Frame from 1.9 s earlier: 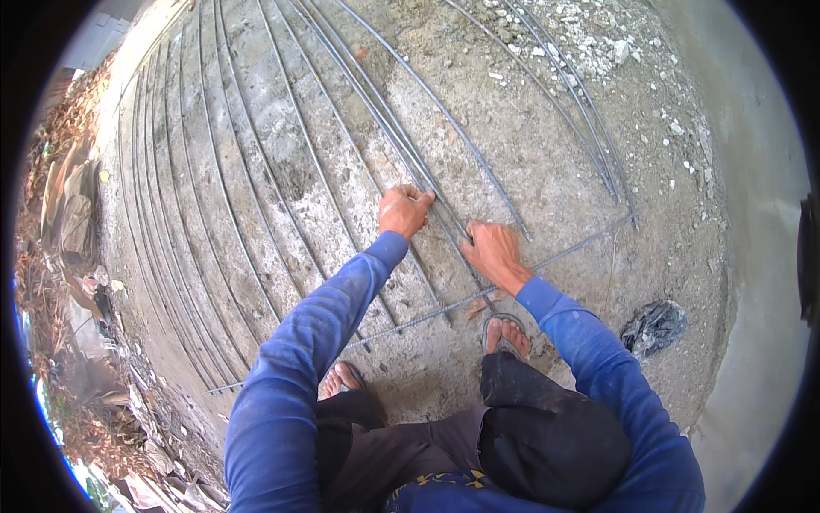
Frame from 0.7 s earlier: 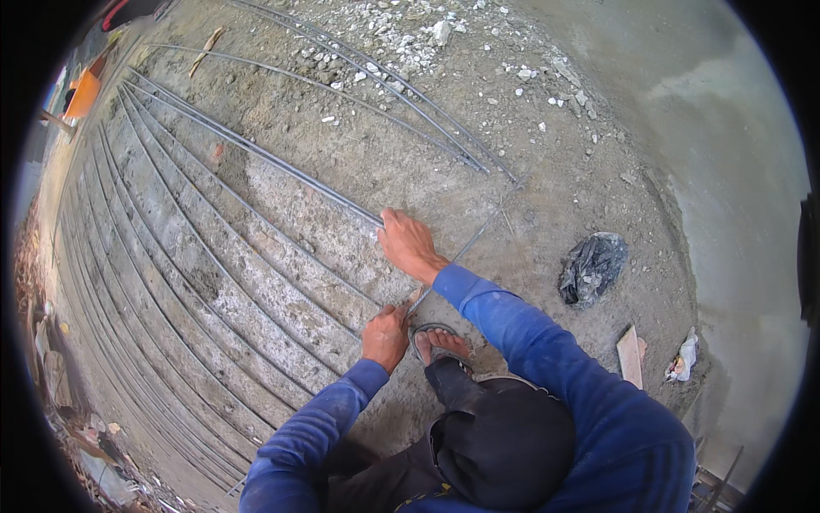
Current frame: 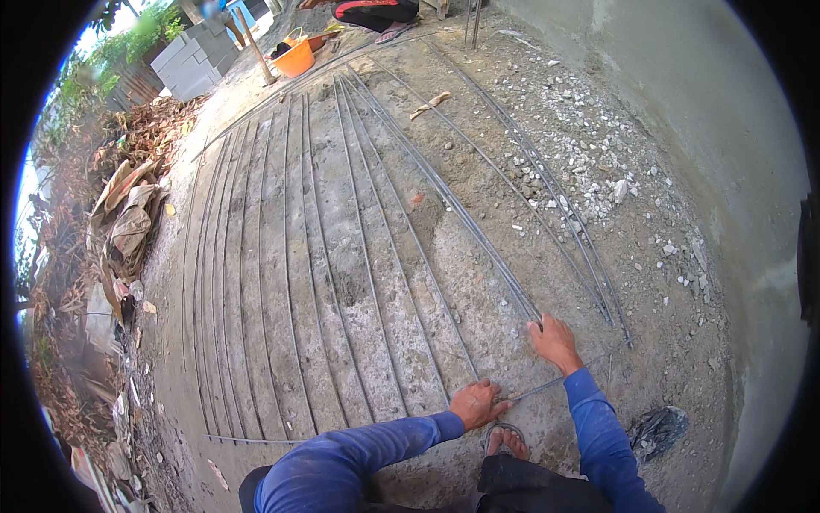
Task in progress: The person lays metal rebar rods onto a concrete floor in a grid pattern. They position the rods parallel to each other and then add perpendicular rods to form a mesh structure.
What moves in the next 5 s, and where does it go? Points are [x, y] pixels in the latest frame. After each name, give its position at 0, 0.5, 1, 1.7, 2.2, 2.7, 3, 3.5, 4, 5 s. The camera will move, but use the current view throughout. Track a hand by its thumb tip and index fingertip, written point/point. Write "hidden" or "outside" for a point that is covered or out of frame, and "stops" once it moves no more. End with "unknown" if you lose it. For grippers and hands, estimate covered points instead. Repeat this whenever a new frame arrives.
steel rebar rod: [442, 187] [455, 243] [455, 280] [613, 219] [641, 215] [645, 230] [632, 195] stops
steel rebar rod: [439, 190] [453, 244] [451, 281] [614, 222] [638, 216] [643, 232] [631, 200] stops
steel rebar rod: [437, 191] [450, 246] [448, 282] [614, 221] [634, 216] [633, 234] [619, 201] stops
steel rebar rod: [474, 408] [454, 420] stops
left hand: [507, 401]/[497, 389] [433, 261]/[450, 278] [464, 284]/[472, 295] [641, 240]/[614, 238] [394, 292]/[381, 282] [321, 313]/[320, 297] [379, 309]/[382, 302] [356, 321]/[351, 314] [442, 325]/[428, 310] [541, 372]/[530, 357]
right hand: [531, 325]/[543, 323] [543, 432]/[553, 430] [540, 492]/[548, 485] [626, 422]/[628, 428] [675, 350]/[686, 356] [666, 360]/[685, 346] [666, 351]/[673, 339] [613, 326]/[621, 318] [615, 328]/[618, 324] [616, 327]/[617, 323]

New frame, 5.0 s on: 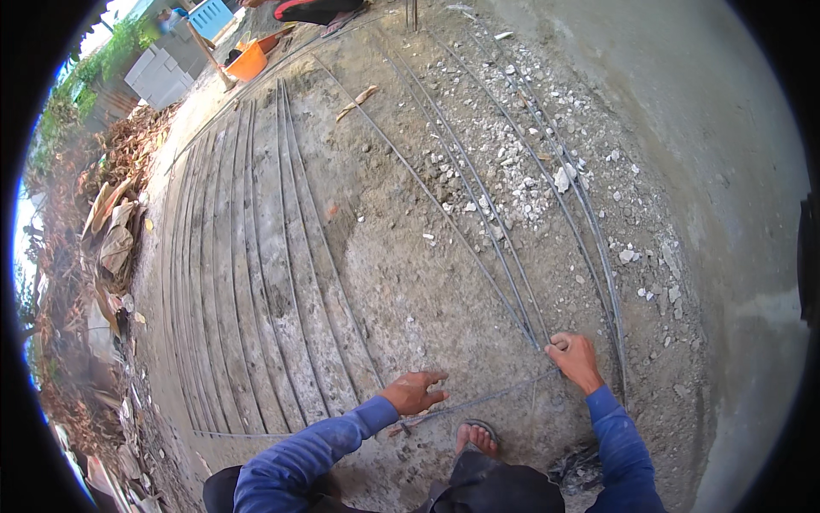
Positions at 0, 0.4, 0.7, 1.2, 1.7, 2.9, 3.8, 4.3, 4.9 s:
steel rebar rod: [433, 199] [433, 199] [433, 199] [433, 199] [444, 206] [389, 292] [414, 301] [431, 308] [427, 308]
steel rebar rod: [404, 425] [404, 425] [404, 425] [424, 416] [385, 427] [385, 427] [399, 428] [396, 440] [402, 435]
left hand: [447, 395]/[444, 375] [435, 392]/[431, 374] [456, 411]/[456, 395] [452, 414]/[452, 402] [441, 382]/[437, 375] [409, 347]/[409, 338] [410, 423]/[416, 415] [367, 437]/[375, 434] [364, 430]/[371, 429]
right hand: [550, 349]/[555, 341] [566, 336]/[561, 337] [562, 339]/[562, 337] [568, 344]/[568, 342] [530, 336]/[541, 325] [448, 349]/[458, 334] [392, 310]/[403, 325] [401, 314]/[415, 328] [403, 322]/[417, 331]

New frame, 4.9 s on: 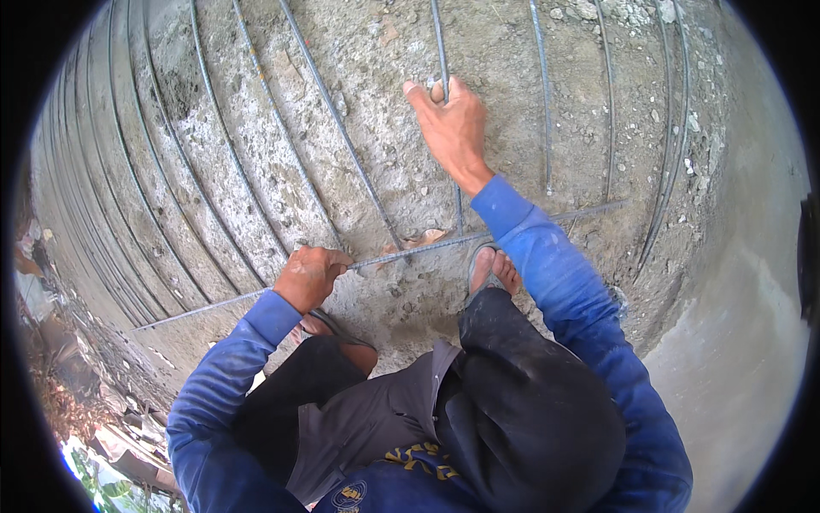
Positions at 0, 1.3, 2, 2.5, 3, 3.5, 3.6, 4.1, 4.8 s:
steel rebar rod: [443, 71] outside stops
steel rebar rod: [543, 64] outside [621, 94] [645, 112] [695, 12] stops
steel rebar rod: [384, 259] [367, 245] [387, 240] [391, 249] [380, 244] [360, 234] [359, 236] [383, 225] [388, 231]
left hand: [339, 268]/[347, 262] [336, 261]/[340, 252] [330, 265]/[337, 258] [331, 269]/[336, 263] [333, 259]/[338, 253] [331, 255]/[338, 248] [331, 254]/[337, 248] [329, 256]/[333, 248] [331, 264]/[334, 258]
right hand: [411, 89]/[432, 106] [537, 138]/[543, 128] [551, 150]/[556, 141] [561, 168]/[570, 160] [676, 206]/[679, 205] [557, 160]/[562, 154] [552, 159]/[557, 155] [591, 160]/[588, 154] [647, 238]/[651, 233]

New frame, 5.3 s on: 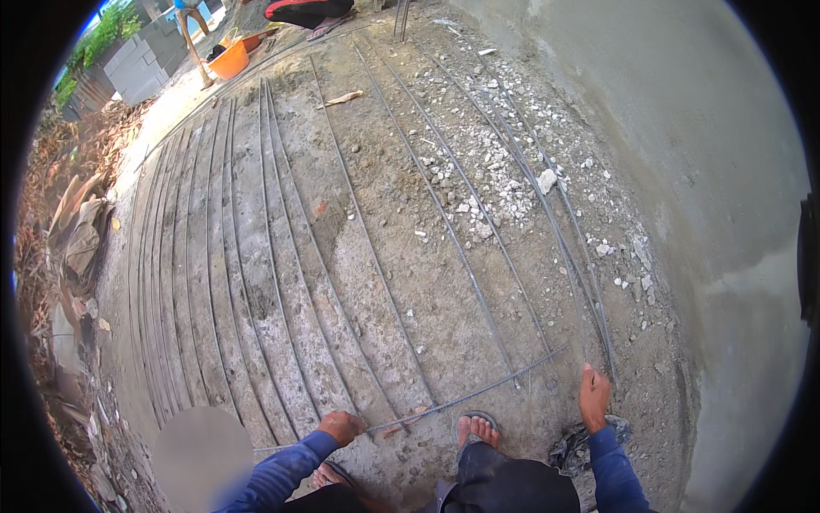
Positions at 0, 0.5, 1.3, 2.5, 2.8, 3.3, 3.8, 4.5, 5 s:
steel rebar rod: [564, 205] [437, 207] [440, 285] [406, 200] [396, 209] [395, 205] [404, 217] [388, 199] [388, 199]
steel rebar rod: [391, 423] [395, 422] [393, 425] [385, 429] [386, 432] [382, 429] [380, 430] [374, 428] [343, 414]
left hand: [360, 431]/[364, 429] [361, 430]/[367, 427] [357, 431]/[362, 427] [360, 429]/[367, 428] [360, 430]/[366, 430] [361, 430]/[365, 428] [360, 431]/[364, 428] [351, 423]/[354, 420] [297, 393]/[296, 387]
right hand: [589, 369]/[590, 386] [516, 369]/[516, 388] [457, 328]/[469, 335] [449, 315]/[456, 317] [446, 317]/[453, 318] [443, 317]/[454, 322] [461, 328]/[470, 322] [598, 340]/[606, 337] [604, 335]/[607, 347]

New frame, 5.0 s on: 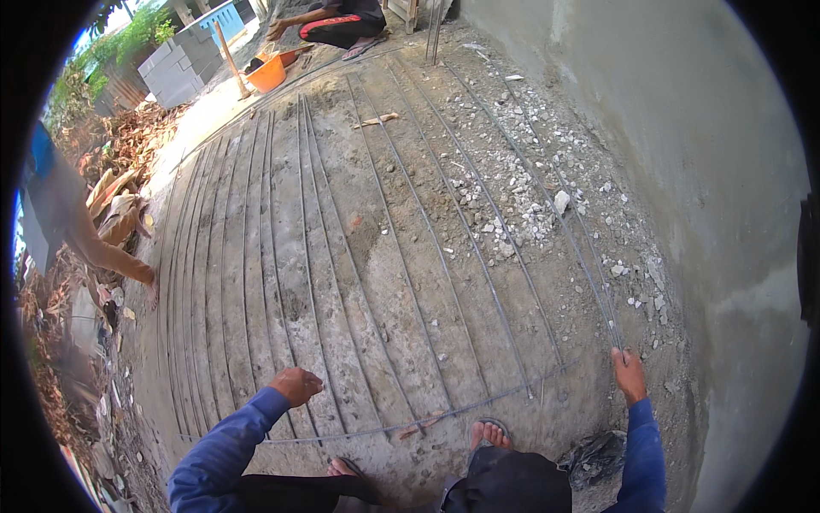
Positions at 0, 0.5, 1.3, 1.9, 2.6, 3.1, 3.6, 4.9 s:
steel rebar rod: [579, 218] [565, 281] [525, 246] [263, 328] [247, 441] [240, 422] [163, 359] hidden
steel rebar rod: [564, 224] [543, 282] [516, 254] [253, 343] [224, 456] [221, 433] [156, 370] hidden
left hand: [319, 390]/[318, 385] [403, 340]/[400, 346] [569, 312]/[573, 338] [332, 335]/[356, 340] [226, 426]/[235, 418] [242, 407]/[254, 401] [182, 360]/[205, 352] unknown
right hand: [614, 352]/[617, 363] [580, 433]/[573, 451] [567, 478]/[570, 474] [540, 429]/[559, 424] [527, 416]/[538, 397] [475, 404]/[472, 381] [329, 387]/[348, 381] unknown

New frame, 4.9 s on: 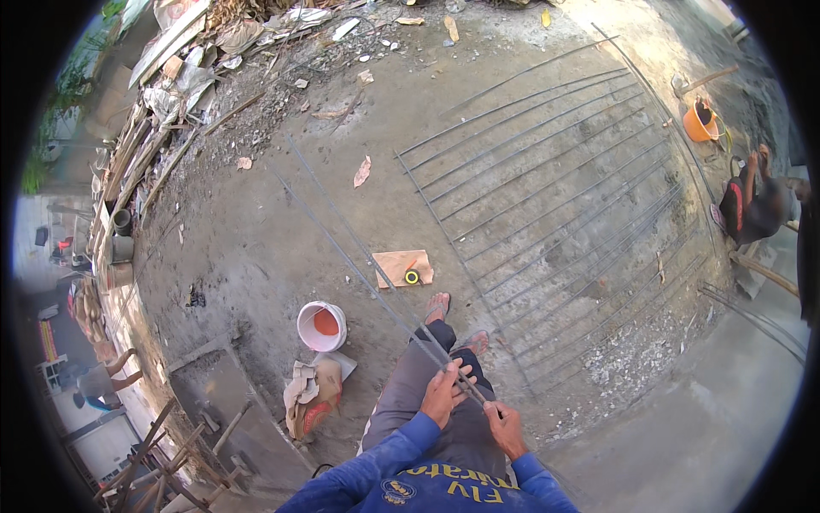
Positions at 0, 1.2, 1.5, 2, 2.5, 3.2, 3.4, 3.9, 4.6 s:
steel rebar rod: [404, 301] [472, 240] [473, 247] [481, 251] [505, 285] [492, 269] [489, 267] [499, 264] [499, 264]
steel rebar rod: [391, 312] [406, 258] [406, 261] [413, 268] [427, 302] [432, 292] [430, 288] [430, 291] [425, 261]
left hand: [447, 363]/[462, 364] [405, 247]/[410, 259] [405, 251]/[409, 264] [411, 255]/[414, 268] [410, 244]/[413, 256] [417, 246]/[418, 259] [416, 247]/[417, 260] [415, 250]/[417, 262] [425, 249]/[429, 261]
right hand: [488, 405]/[486, 411] [514, 295]/[514, 294] [506, 298]/[505, 294] [507, 295]/[508, 292] [502, 287]/[502, 286] [497, 286]/[499, 287] [498, 289]/[500, 288] [465, 289]/[469, 287] [508, 292]/[510, 290]

